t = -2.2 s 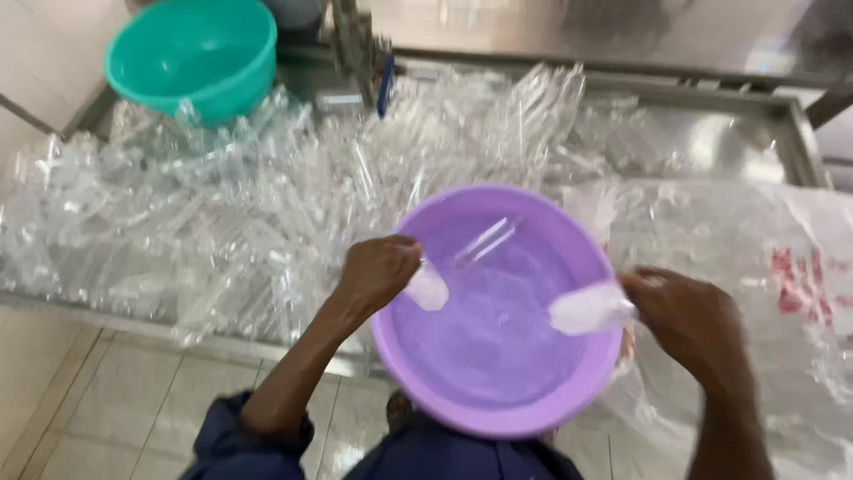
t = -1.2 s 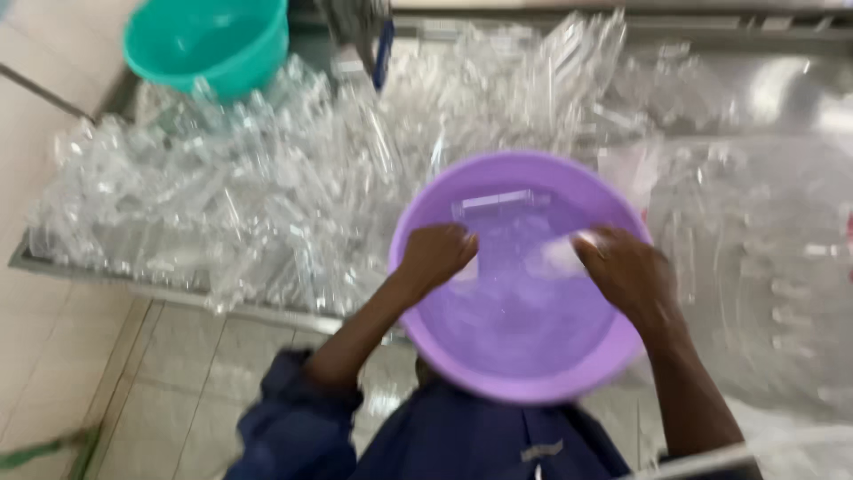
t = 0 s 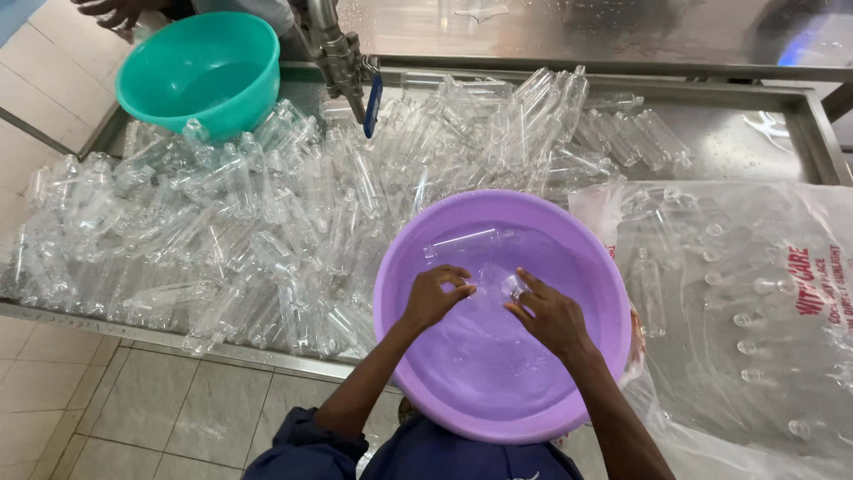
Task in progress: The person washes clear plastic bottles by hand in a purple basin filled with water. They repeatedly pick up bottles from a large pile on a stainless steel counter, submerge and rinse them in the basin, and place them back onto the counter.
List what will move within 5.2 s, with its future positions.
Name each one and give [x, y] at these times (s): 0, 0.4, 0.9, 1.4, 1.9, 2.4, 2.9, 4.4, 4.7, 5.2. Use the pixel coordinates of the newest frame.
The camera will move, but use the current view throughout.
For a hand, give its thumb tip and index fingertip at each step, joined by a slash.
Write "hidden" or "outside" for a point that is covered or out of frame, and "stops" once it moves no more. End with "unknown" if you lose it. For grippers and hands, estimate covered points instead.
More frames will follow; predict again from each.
clear plastic bottle: [473, 296] [478, 318] [477, 335] [480, 344] [467, 331] [473, 328] [473, 331] [449, 341] [405, 325] [323, 273]
clear plastic bottle: [510, 292] [512, 313] [498, 335] [501, 316] [528, 324] [541, 323] [541, 314] [499, 307] [454, 278] [337, 261]
left hand: [475, 289]/[466, 290] [495, 287]/[485, 293] [480, 286]/[475, 286] [469, 287]/[457, 297] [472, 286]/[486, 289] [479, 295]/[493, 293] [475, 298]/[491, 297] [432, 277]/[451, 283] [436, 272]/[445, 269] [297, 207]/[322, 204]
right hand: [507, 304]/[518, 302] [507, 288]/[519, 296] [482, 302]/[501, 288] [479, 292]/[502, 277] [515, 281]/[500, 282] [524, 289]/[507, 286] [531, 301]/[516, 293] [533, 283]/[516, 277] [478, 235]/[486, 219] [469, 252]/[476, 227]

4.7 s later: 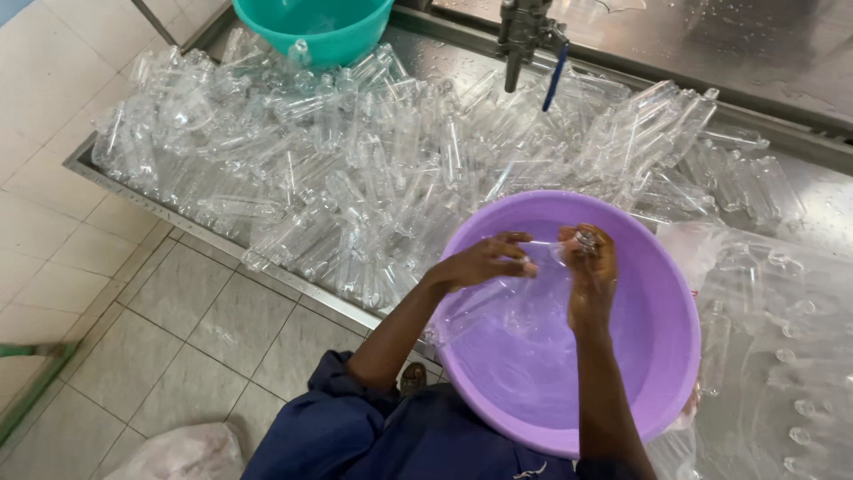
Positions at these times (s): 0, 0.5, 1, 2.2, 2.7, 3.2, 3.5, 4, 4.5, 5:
clear plastic bottle: [472, 309] [402, 233] hidden hidden hidden hidden hidden hidden hidden hidden
clear plastic bottle: [536, 277] [418, 219] [350, 107] [306, 119] stops
clear plastic bottle: [536, 249] [536, 249] [536, 249] [546, 309] [520, 302] [526, 310] stops
clear plastic bottle: hidden hidden hidden [729, 371] [555, 310] [542, 319] stops
left hand: [521, 267]/[528, 265] [396, 161]/[418, 164] [325, 112]/[298, 124] [555, 303]/[530, 286] [538, 284]/[516, 269] [544, 288]/[527, 268] stops
right hand: [579, 243]/[588, 227] [560, 256]/[569, 232] [571, 288]/[593, 284] [698, 371]/[758, 355] [557, 285]/[566, 279] [542, 290]/[573, 275] stops

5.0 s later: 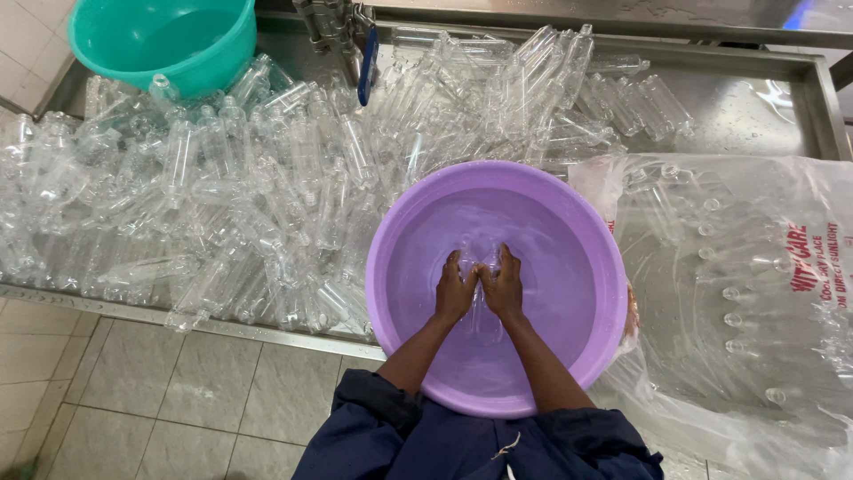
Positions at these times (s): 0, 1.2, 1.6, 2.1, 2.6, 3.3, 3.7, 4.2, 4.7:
clear plastic bottle: [467, 288] [461, 272] [449, 290] [445, 307] [455, 271] [463, 273] [476, 293] [457, 303] [469, 305]
clear plastic bottle: [490, 289] [539, 269] [527, 298] [525, 299] [487, 332] [524, 344] [526, 333] [501, 300] [494, 297]
left hand: [478, 266]/[459, 252] [481, 269]/[459, 222] [479, 275]/[460, 224] [467, 281]/[438, 239] [471, 243]/[468, 244] [455, 248]/[474, 261] [485, 261]/[476, 281] [460, 276]/[457, 267] [489, 300]/[462, 265]
right hand: [476, 266]/[501, 244] [530, 260]/[567, 231] [513, 270]/[547, 242] [527, 273]/[562, 247] [481, 285]/[462, 296] [519, 287]/[483, 298] [526, 287]/[495, 294] [510, 251]/[502, 264] [481, 273]/[503, 255]

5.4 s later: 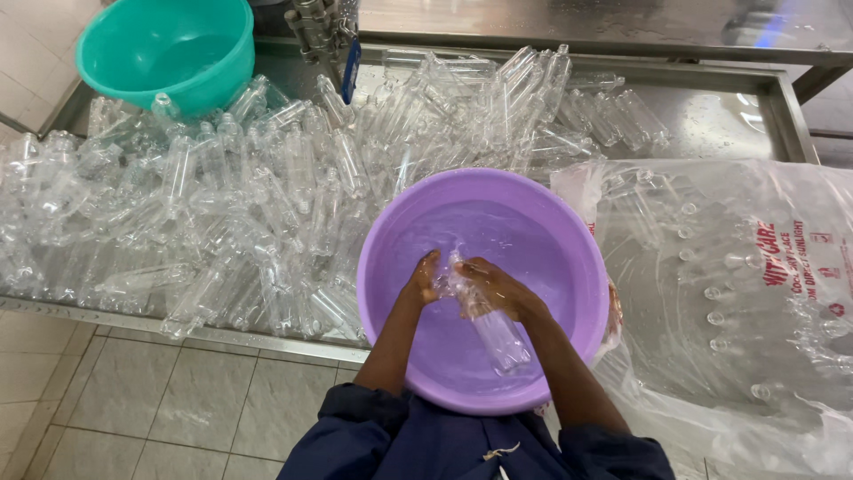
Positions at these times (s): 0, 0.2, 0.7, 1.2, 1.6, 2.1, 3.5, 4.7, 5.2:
clear plastic bottle: [448, 277] [461, 276] [457, 286] [454, 280] [455, 279] [441, 287] [208, 136] hidden hidden
clear plastic bottle: [490, 323] [525, 336] [562, 331] [551, 279] [540, 276] [482, 282] hidden hidden hidden
pile of clear plastic bottles: [211, 224] [211, 224] [211, 224] [211, 224] [211, 224] [211, 224] [211, 224] [231, 201] [233, 198]
left hand: [438, 251]/[454, 259] [444, 248]/[457, 257] [464, 275]/[474, 273] [450, 273]/[472, 283] [455, 270]/[477, 280] [429, 263]/[450, 260] [258, 201]/[219, 213] [335, 235]/[272, 228] [320, 212]/[268, 209]
right hand: [469, 267]/[472, 266] [457, 299]/[469, 267] [480, 302]/[483, 284] [523, 262]/[497, 245] [516, 254]/[502, 248] [467, 239]/[485, 228] [531, 296]/[528, 289] [326, 169]/[389, 162] [309, 151]/[365, 151]

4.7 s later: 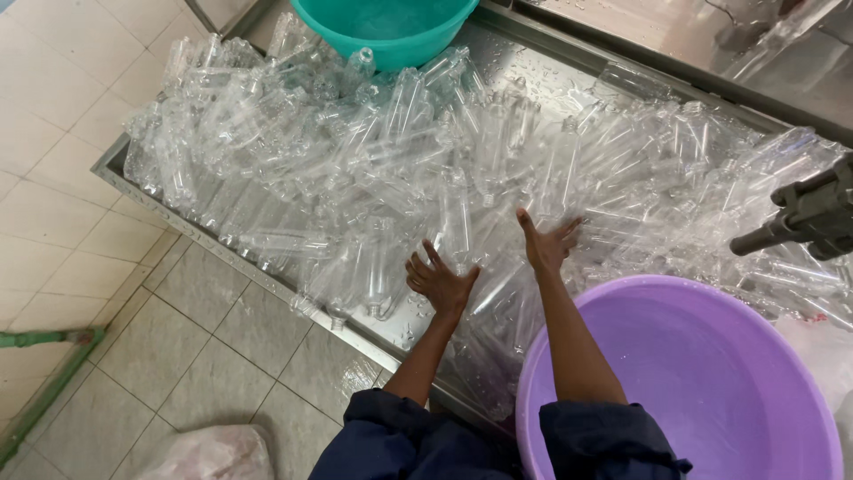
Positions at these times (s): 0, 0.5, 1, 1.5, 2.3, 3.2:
pile of clear plastic bottles: [393, 197] [394, 190] [380, 172] [366, 183] [367, 183] [367, 168]
left hand: [483, 271]/[424, 242] [474, 236]/[421, 212] [484, 212]/[430, 186] [343, 249]/[303, 236] [346, 244]/[296, 233] [383, 216]/[337, 214]
right hand: [515, 208]/[582, 219] [507, 182]/[555, 193] [511, 153]/[557, 175] [519, 188]/[561, 194] [483, 245]/[511, 280] [477, 187]/[504, 215]

